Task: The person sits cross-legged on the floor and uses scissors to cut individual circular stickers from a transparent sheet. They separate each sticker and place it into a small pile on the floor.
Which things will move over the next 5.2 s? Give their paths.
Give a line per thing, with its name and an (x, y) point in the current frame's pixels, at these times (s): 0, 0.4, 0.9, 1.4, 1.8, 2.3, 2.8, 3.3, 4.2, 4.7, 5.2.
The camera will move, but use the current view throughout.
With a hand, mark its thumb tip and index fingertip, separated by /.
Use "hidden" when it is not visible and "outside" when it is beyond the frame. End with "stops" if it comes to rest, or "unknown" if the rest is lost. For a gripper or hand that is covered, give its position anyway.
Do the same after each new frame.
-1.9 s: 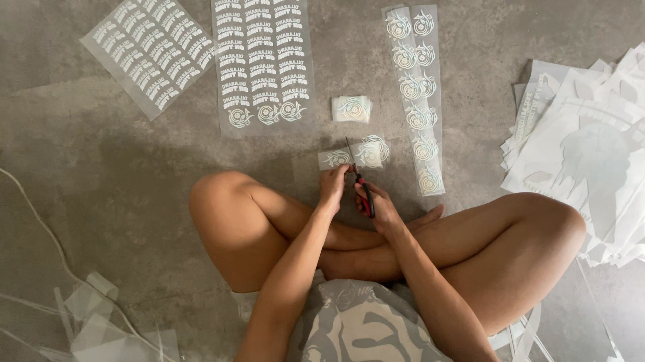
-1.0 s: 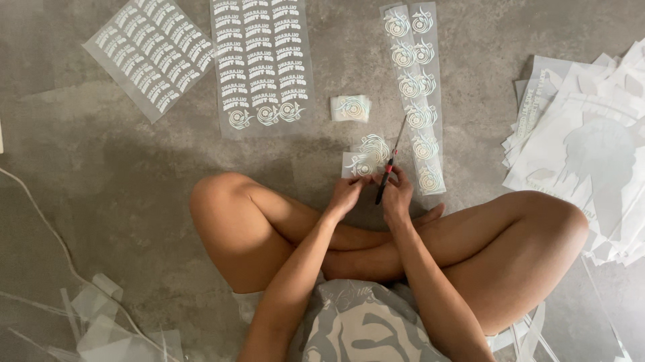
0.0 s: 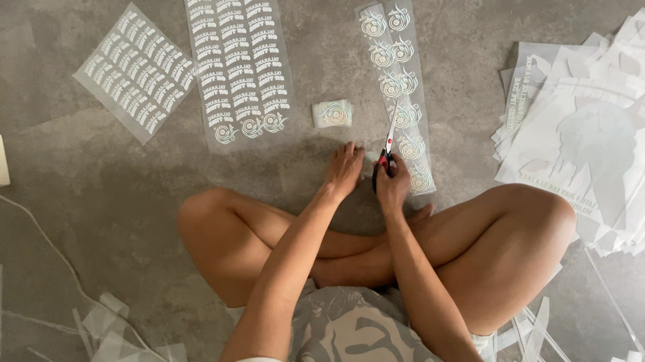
red and black scissors: (387, 151) (397, 151) (366, 153) (361, 157) (363, 158) (364, 158) (357, 109) (399, 107) (454, 114) (442, 146) (415, 149)
small bunch of cut stickers: (365, 164) (370, 167) (355, 163) (346, 170) (343, 171) (347, 168) (338, 131) (334, 109) hidden hidden hidden
long clear strip of round stickers: (397, 103) (397, 103) (397, 103) (397, 103) (397, 103) (397, 103) (397, 103) (397, 103) (397, 78) (401, 161) (337, 135)
left hand: (362, 179)/(360, 153) (361, 180)/(365, 161) (348, 178)/(355, 159) (330, 181)/(346, 167) (331, 182)/(331, 158) (334, 179)/(340, 165) (328, 131)/(328, 119) (343, 119)/(333, 105) (425, 134)/(420, 115) (387, 134)/(383, 148) (304, 114)/(286, 94)
right hand: (379, 163)/(391, 153) (389, 166)/(402, 155) (362, 173)/(370, 155) (359, 177)/(368, 157) (363, 177)/(366, 158) (364, 176)/(367, 159) (352, 130)/(361, 113) (394, 116)/(402, 105) (432, 135)/(457, 118) (409, 161)/(425, 142) (392, 175)/(406, 149)

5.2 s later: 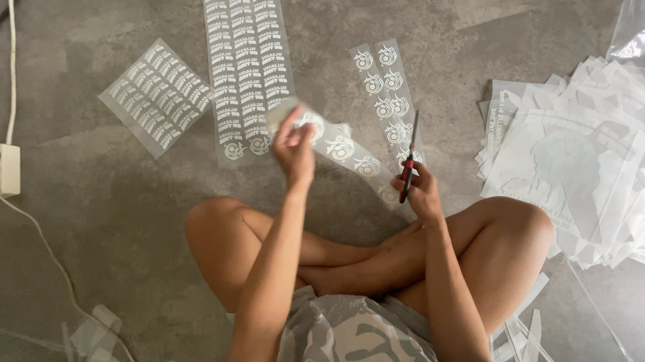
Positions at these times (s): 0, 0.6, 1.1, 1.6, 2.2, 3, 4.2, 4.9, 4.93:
red and black scissors: (410, 161) (352, 160) (374, 198) (346, 218) (345, 211) (346, 208) (354, 221) (350, 210) (350, 210)
long clear strip of round stickers: (340, 150) (291, 191) (279, 177) (276, 181) (286, 184) (290, 191) (297, 189) (302, 189) (302, 189)
left hand: (314, 126)/(300, 108) (347, 205)/(347, 212) (327, 182)/(329, 185) (328, 179)/(327, 183) (339, 182)/(338, 186) (342, 185)/(342, 191) (329, 185)/(333, 188) stops
right hand: (390, 183)/(402, 162) (353, 178)/(353, 162) (369, 201)/(368, 201) (345, 222)/(344, 227) (341, 217)/(341, 218) (342, 213)/(341, 216) (352, 228)/(356, 236) (346, 218)/(346, 220) (346, 217)/(346, 219)

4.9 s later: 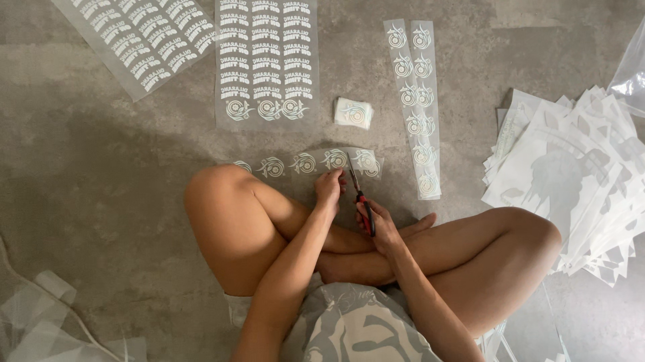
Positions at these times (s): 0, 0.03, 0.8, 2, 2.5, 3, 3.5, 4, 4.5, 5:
red and black scissors: (361, 196) (361, 196) (360, 198) (400, 186) (359, 200) (359, 199) (361, 194) (367, 189) (402, 167) (357, 202)
long clear strip of round stickers: (300, 163) (300, 163) (302, 161) (315, 162) (314, 161) (319, 163) (324, 167) (327, 168) (338, 162) (327, 159)
left hand: (340, 168)/(342, 172) (340, 168)/(342, 172) (344, 168)/(345, 175) (343, 168)/(341, 171) (343, 167)/(341, 171) (347, 168)/(345, 174) (354, 173)/(349, 180) (354, 172)/(352, 179) (347, 171)/(347, 174) (336, 163)/(338, 170)
right hand: (357, 204)/(354, 205) (357, 204)/(354, 205) (356, 204)/(353, 206) (390, 185)/(393, 188) (355, 208)/(352, 211) (357, 207)/(353, 209) (359, 202)/(354, 204) (360, 191)/(363, 188) (389, 171)/(400, 167) (355, 209)/(351, 213)

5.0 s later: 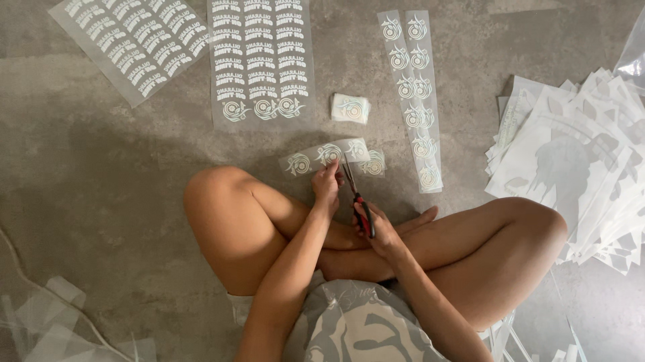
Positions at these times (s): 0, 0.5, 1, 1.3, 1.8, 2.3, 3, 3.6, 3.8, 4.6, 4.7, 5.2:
red and black scissors: (357, 197) (356, 189) (355, 189) (355, 188) (376, 173) (396, 176) (356, 197) (358, 191) stops
long clear strip of round stickers: (326, 155) (330, 158) (329, 159) (332, 159) (333, 162) (343, 158) (324, 147) (347, 158) (348, 158) (346, 157) (345, 159) (341, 159)
left hand: (335, 159)/(338, 166) (340, 163)/(343, 168) (340, 163)/(343, 168) (342, 165)/(345, 170) (352, 175)/(354, 182) (340, 162)/(341, 167) (320, 157)/(319, 161) (345, 164)/(342, 166) (344, 163)/(342, 166) (344, 162)/(342, 165) (344, 162)/(341, 165) (337, 165)/(335, 168)
right hand: (354, 204)/(351, 208) (351, 196)/(348, 197) (351, 196)/(349, 198) (351, 195)/(349, 198) (361, 177)/(369, 172) (387, 176)/(388, 181) (352, 206)/(350, 207) (355, 198)/(352, 201) stops

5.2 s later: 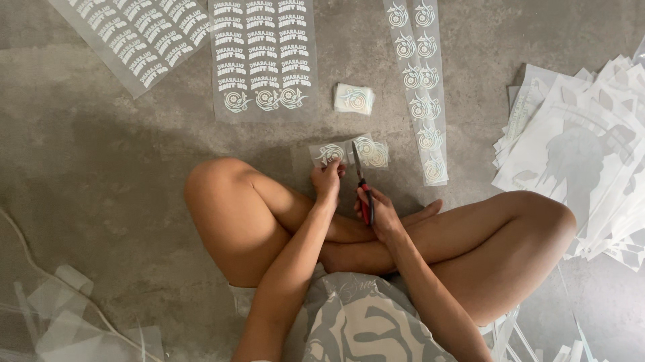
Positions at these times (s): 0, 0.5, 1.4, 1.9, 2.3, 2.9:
red and black scissors: (362, 183) (360, 183) (397, 144) (389, 143) (371, 166) (358, 180)
long clear strip of round stickers: (343, 152) (340, 150) (368, 155) (362, 152) (356, 153) (350, 148)
left hand: (339, 158)/(337, 161) (335, 159)/(335, 161) (371, 169)/(358, 162) (349, 149)/(344, 139) (347, 146)/(347, 147) (333, 147)/(332, 146)
right hand: (358, 188)/(355, 192) (359, 189)/(352, 191) (386, 160)/(397, 144) (388, 159)/(394, 147) (367, 170)/(363, 170) (358, 183)/(356, 195)

